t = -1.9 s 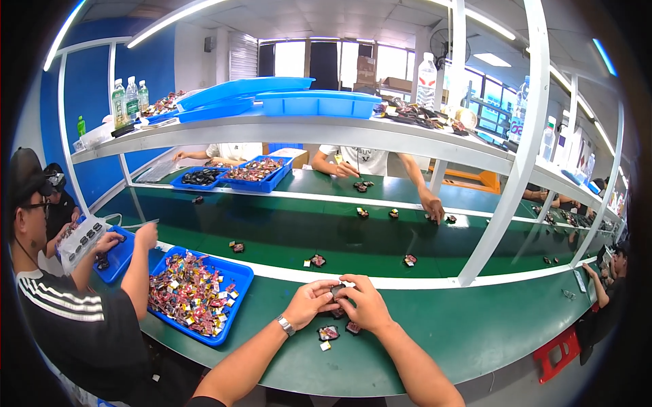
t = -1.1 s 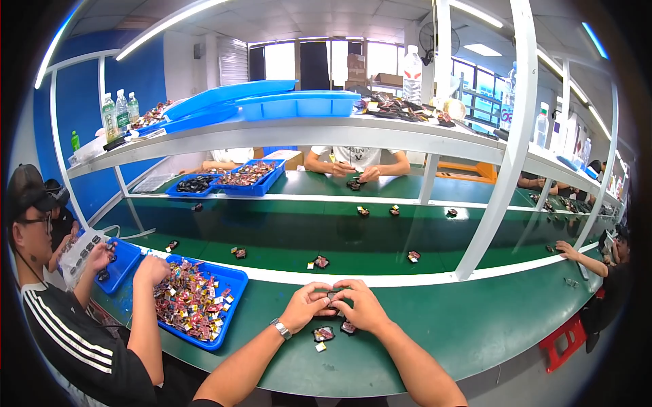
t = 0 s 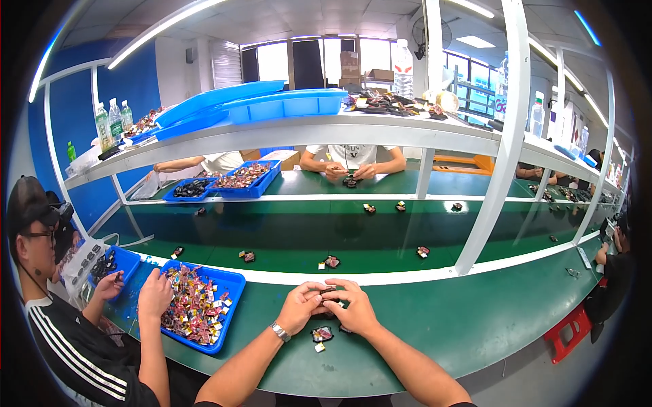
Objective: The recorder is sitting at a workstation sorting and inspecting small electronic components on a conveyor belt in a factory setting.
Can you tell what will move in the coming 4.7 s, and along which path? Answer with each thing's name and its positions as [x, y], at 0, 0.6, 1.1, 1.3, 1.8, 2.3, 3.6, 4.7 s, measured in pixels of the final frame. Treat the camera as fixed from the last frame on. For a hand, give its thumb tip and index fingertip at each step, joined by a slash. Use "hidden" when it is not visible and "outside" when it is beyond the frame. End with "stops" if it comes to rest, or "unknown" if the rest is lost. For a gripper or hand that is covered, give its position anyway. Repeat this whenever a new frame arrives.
small black electronic module with wired battery: [328, 295] [333, 294] [325, 293] [326, 293] [332, 292] [338, 290] [439, 253] [439, 253]
small black electronic module with wired battery: [331, 261] [331, 261] [331, 261] [331, 261] [331, 261] [331, 261] [321, 306] [329, 305]
right hand: [328, 303]/[325, 297] [331, 301]/[328, 293] [330, 298]/[330, 292] [330, 298]/[330, 292] [328, 299]/[329, 292] [331, 297]/[335, 289] [339, 312]/[333, 283] [335, 308]/[336, 306]

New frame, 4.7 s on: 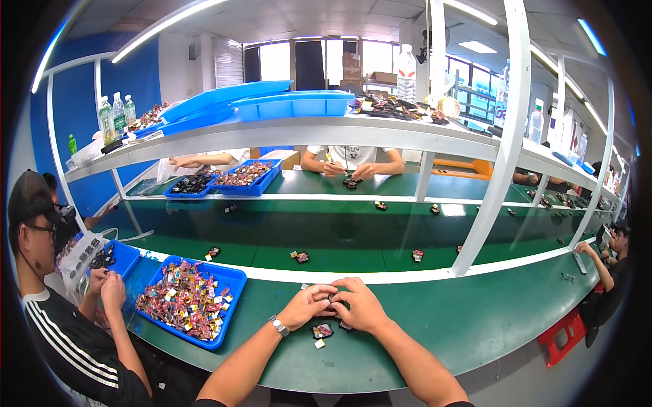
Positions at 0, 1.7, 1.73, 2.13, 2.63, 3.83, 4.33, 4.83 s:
small black electronic module with wired battery: [332, 300] [335, 290] [335, 290] [333, 291] [334, 288] [392, 254] stops
small black electronic module with wired battery: [302, 257] [302, 257] [302, 257] [302, 257] [302, 257] [347, 257] [322, 302] [327, 297]
left hand: [329, 302]/[336, 292] [324, 293]/[328, 285] [324, 293]/[329, 286] [323, 293]/[328, 285] [325, 294]/[328, 288] [313, 288]/[316, 282] [322, 291]/[334, 291] [326, 298]/[333, 287]
right hand: [336, 305]/[337, 302] [335, 299]/[332, 291] [335, 297]/[333, 290] [333, 297]/[333, 291] [332, 297]/[333, 291] [343, 267]/[356, 255] [339, 307]/[335, 284] [336, 304]/[334, 300]

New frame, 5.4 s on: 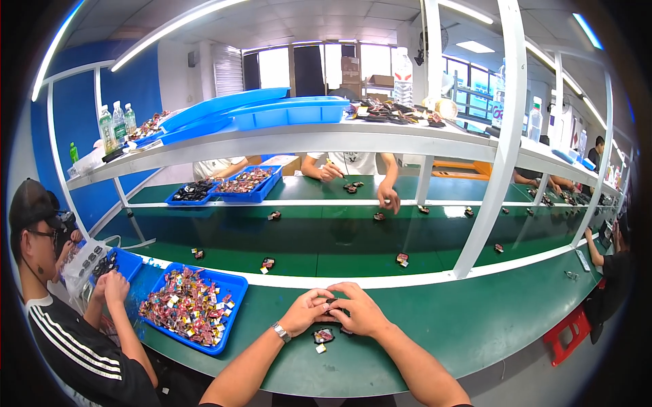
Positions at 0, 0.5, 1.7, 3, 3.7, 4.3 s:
small black electronic module with wired battery: [331, 304] [333, 301] [333, 297] [336, 296] [353, 277] [404, 259]
small black electronic module with wired battery: [268, 264] [268, 264] [268, 264] [268, 264] [268, 264] [304, 302]
left hand: [328, 305]/[332, 298] [324, 302]/[329, 296] [324, 298]/[328, 290] [325, 301]/[326, 294] [314, 290]/[315, 283] [297, 287]/[298, 284]
right hand: [333, 313]/[332, 308] [332, 309]/[331, 304] [334, 303]/[333, 297] [332, 301]/[334, 292] [354, 275]/[353, 270] [306, 271]/[326, 258]

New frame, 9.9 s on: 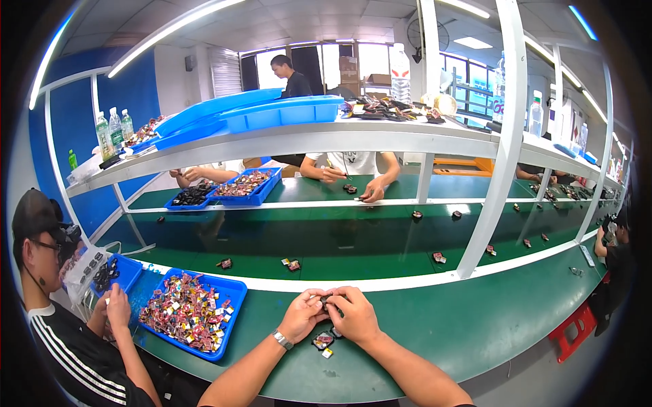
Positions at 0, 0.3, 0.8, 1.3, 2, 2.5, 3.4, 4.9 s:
small black electronic module with wired battery: [327, 303] [327, 305] [330, 304] [334, 302] [335, 302] [361, 258] [424, 260] [424, 260]
small black electronic module with wired battery: [293, 266] [293, 266] [293, 266] [293, 266] [293, 266] [293, 266] [312, 293] [284, 324]
left hand: [321, 302]/[324, 293] [321, 302]/[325, 294] [322, 301]/[326, 294] [324, 302]/[327, 295] [324, 306]/[327, 297] [315, 299]/[315, 293] [310, 292]/[310, 293] [326, 307]/[329, 294]
right hand: [331, 307]/[331, 300] [330, 307]/[330, 299] [329, 305]/[329, 299] [333, 301]/[335, 295] [329, 303]/[333, 296] [373, 252]/[378, 249] [342, 281]/[343, 266] [336, 307]/[332, 299]

